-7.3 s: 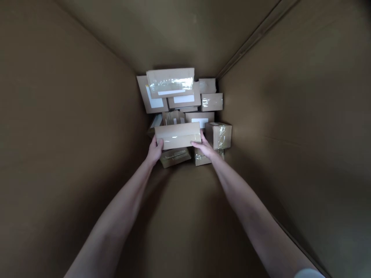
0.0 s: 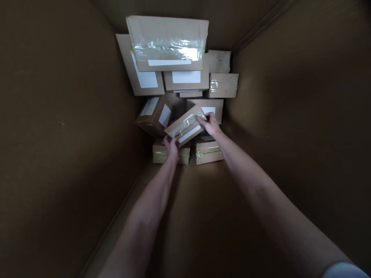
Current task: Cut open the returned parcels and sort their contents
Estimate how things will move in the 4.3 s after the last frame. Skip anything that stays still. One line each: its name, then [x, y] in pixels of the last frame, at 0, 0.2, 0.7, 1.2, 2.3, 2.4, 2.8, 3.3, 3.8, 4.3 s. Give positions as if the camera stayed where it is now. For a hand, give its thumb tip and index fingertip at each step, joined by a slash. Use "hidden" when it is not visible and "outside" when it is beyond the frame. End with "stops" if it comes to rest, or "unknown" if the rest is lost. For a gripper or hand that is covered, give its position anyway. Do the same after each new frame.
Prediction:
small taped cardboard parcel with white labels: [186, 126] [198, 135] hidden hidden outside outside outside outside outside outside
right hand: [196, 120]/[202, 115] [213, 137]/[215, 132] unknown

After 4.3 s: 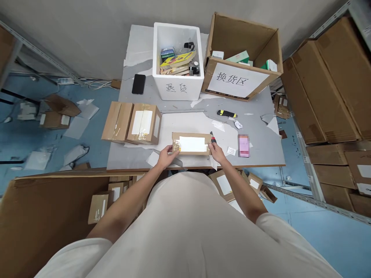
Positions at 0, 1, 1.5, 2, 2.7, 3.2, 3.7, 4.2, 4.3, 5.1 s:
red and black utility knife: [213, 140] [213, 140] [213, 140] [213, 140] [213, 140] [204, 128] [186, 141] [201, 141] [210, 140] [222, 148]
left hand: [179, 152]/[175, 147] [174, 147]/[174, 146] [172, 153]/[173, 148] [173, 149]/[173, 147] [177, 148]/[172, 142] [181, 153]/[186, 147] [178, 154]/[186, 149] [178, 154]/[186, 149] [178, 153]/[186, 149] [186, 155]/[186, 141]
right hand: [209, 145]/[209, 149] [206, 146]/[207, 149] [207, 151]/[205, 149] [206, 150]/[206, 149] [212, 149]/[215, 142] [209, 136]/[205, 126] [194, 142]/[182, 140] [209, 140]/[197, 140] [217, 140]/[205, 140] [226, 149]/[225, 143]

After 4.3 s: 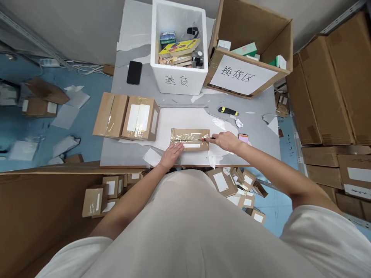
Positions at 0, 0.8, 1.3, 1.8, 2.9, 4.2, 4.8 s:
red and black utility knife: [211, 140] [224, 147] [219, 147] [220, 148] [214, 133] [215, 141] [213, 132]
left hand: [177, 152]/[185, 148] [185, 154]/[186, 140] [186, 153]/[185, 129] [187, 151]/[185, 129] [173, 136]/[171, 135] [174, 126]/[172, 123] [176, 147]/[177, 130]
right hand: [218, 140]/[206, 139] [227, 150]/[225, 143] [221, 151]/[220, 143] [224, 155]/[219, 147] [210, 133]/[211, 131] [212, 142]/[214, 141] [211, 137]/[212, 133]

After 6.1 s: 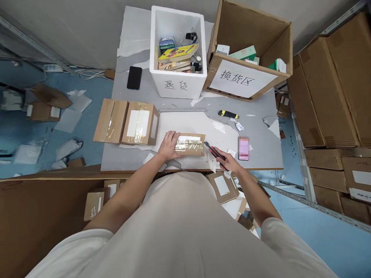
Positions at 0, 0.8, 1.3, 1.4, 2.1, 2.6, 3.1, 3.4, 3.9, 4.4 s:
red and black utility knife: [215, 152] [222, 158] [207, 149] [208, 148] [211, 145] [210, 152] [211, 135] [190, 141] [183, 140] [215, 143]
left hand: [183, 157]/[181, 134] [184, 160]/[181, 134] [173, 159]/[169, 147] [171, 156]/[170, 150] [166, 148]/[169, 149] [170, 159]/[171, 156] [173, 148]/[168, 142] [175, 153]/[177, 148] [175, 154]/[181, 150] [175, 153]/[180, 150]
right hand: [216, 160]/[214, 148] [221, 164]/[220, 153] [203, 158]/[206, 150] [203, 156]/[208, 150] [207, 149]/[209, 148] [204, 158]/[209, 155] [207, 140]/[210, 140] [198, 148]/[190, 138] [193, 143]/[178, 139] [227, 147]/[211, 143]

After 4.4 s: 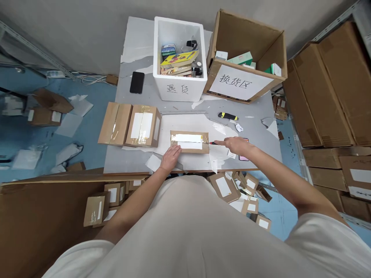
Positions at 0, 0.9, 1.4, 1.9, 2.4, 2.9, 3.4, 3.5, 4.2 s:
red and black utility knife: [217, 143] [218, 149] [219, 150] [219, 160] [223, 154] [212, 126] [209, 124] [212, 136] [216, 135]
left hand: [179, 153]/[183, 150] [184, 155]/[182, 131] [183, 154]/[182, 131] [183, 154]/[183, 131] [182, 142]/[179, 127] [175, 148]/[174, 147] [181, 152]/[177, 149] [181, 140]/[177, 134] [176, 146]/[170, 148]
right hand: [229, 146]/[213, 142] [220, 154]/[220, 144] [221, 157]/[219, 147] [221, 168]/[218, 158] [223, 159]/[222, 157] [211, 129]/[211, 130] [208, 130]/[209, 129] [210, 141]/[210, 140] [215, 139]/[215, 138]

